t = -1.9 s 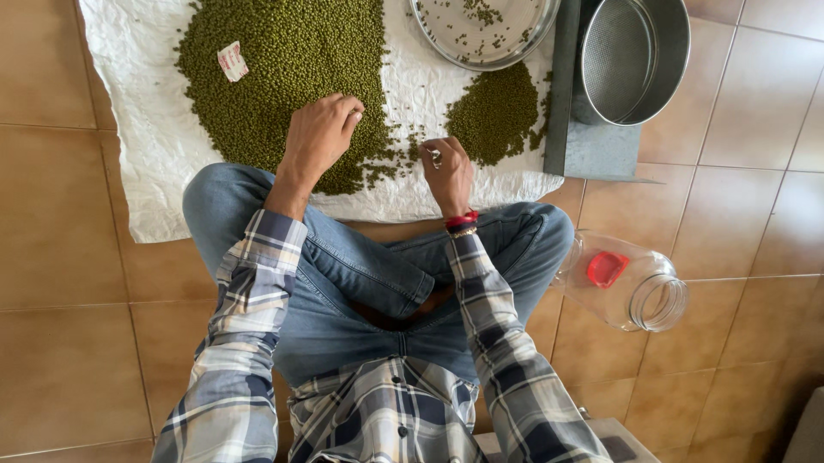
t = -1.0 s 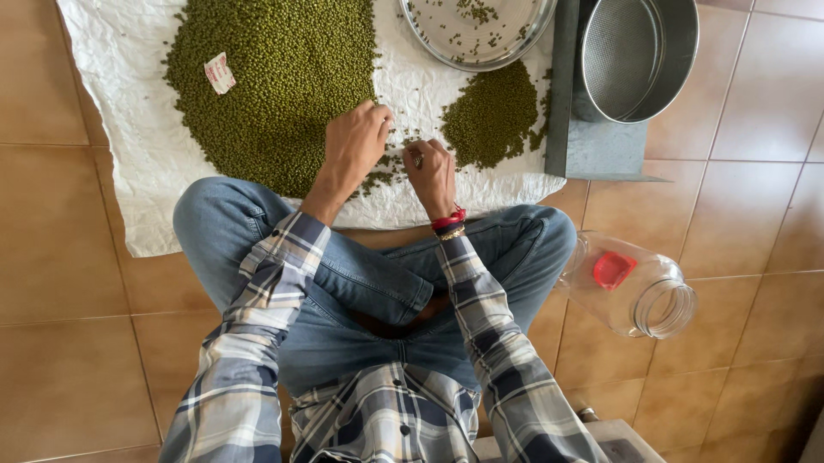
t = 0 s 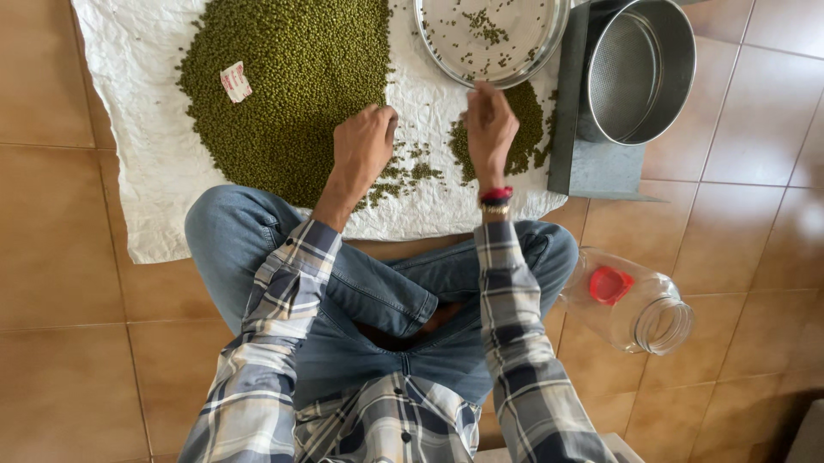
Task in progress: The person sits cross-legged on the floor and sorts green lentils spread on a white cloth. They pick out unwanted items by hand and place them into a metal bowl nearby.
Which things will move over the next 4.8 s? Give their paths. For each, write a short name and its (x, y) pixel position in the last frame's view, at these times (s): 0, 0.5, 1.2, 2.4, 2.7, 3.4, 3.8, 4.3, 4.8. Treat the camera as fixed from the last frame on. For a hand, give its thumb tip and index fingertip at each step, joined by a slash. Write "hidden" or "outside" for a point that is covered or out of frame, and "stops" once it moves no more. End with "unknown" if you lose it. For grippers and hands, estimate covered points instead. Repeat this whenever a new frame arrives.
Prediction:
small dark lentil bit: hidden hidden hidden hidden hidden hidden hidden (400, 154) (420, 148)
right hand: (473, 95)/(474, 88) (430, 148)/(435, 149) (415, 152)/(421, 153) (439, 175)/(441, 172) (424, 180)/(426, 175) (424, 166)/(427, 166) (423, 163)/(427, 161) (398, 158)/(403, 156) (420, 144)/(424, 143)

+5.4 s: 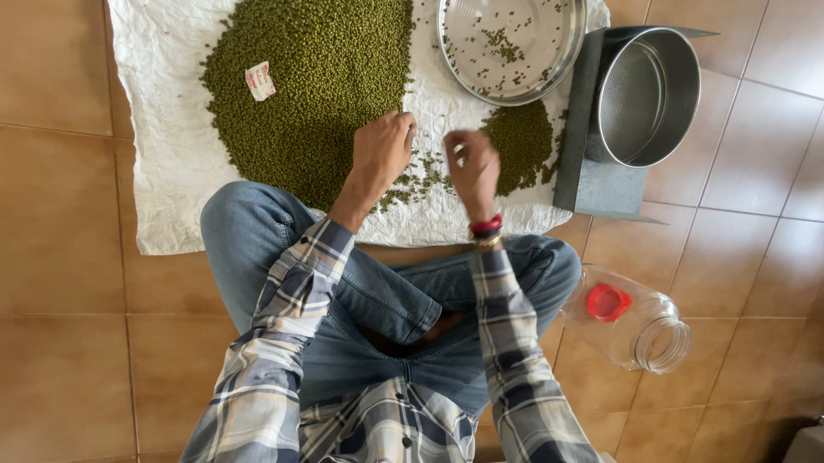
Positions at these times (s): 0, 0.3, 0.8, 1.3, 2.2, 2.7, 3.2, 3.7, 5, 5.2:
small dark lentil bit: hidden hidden (402, 201) (406, 200) (507, 81) hidden hidden hidden hidden hidden
right hand: (449, 141)/(452, 136) (407, 185)/(408, 182) (402, 206)/(404, 200) (405, 206)/(410, 204) (500, 85)/(499, 84) (422, 201)/(431, 172) (459, 188)/(464, 182) (481, 180)/(483, 177) (466, 181)/(466, 184) (483, 179)/(488, 186)

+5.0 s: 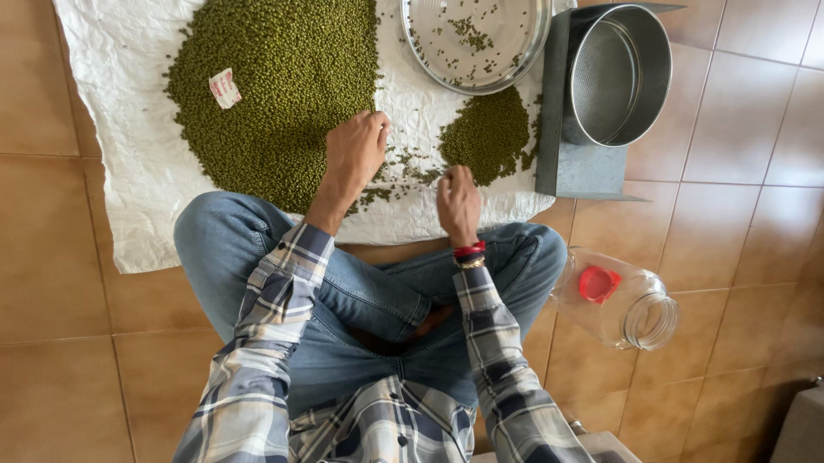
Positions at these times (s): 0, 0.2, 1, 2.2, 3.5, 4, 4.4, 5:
small dark lentil bit: (449, 172) (465, 170) (468, 128) hidden hidden hidden hidden hidden
left hand: (384, 130)/(380, 131) (386, 131)/(382, 132) (386, 130)/(381, 131) (374, 104)/(372, 90) (375, 95)/(372, 84) stops
right hand: (445, 175)/(445, 179) (462, 172)/(467, 178) (465, 130)/(469, 133) (396, 189)/(415, 152) (423, 164)/(424, 153) (390, 146)/(393, 145) (391, 160)/(398, 164) (386, 160)/(392, 158)

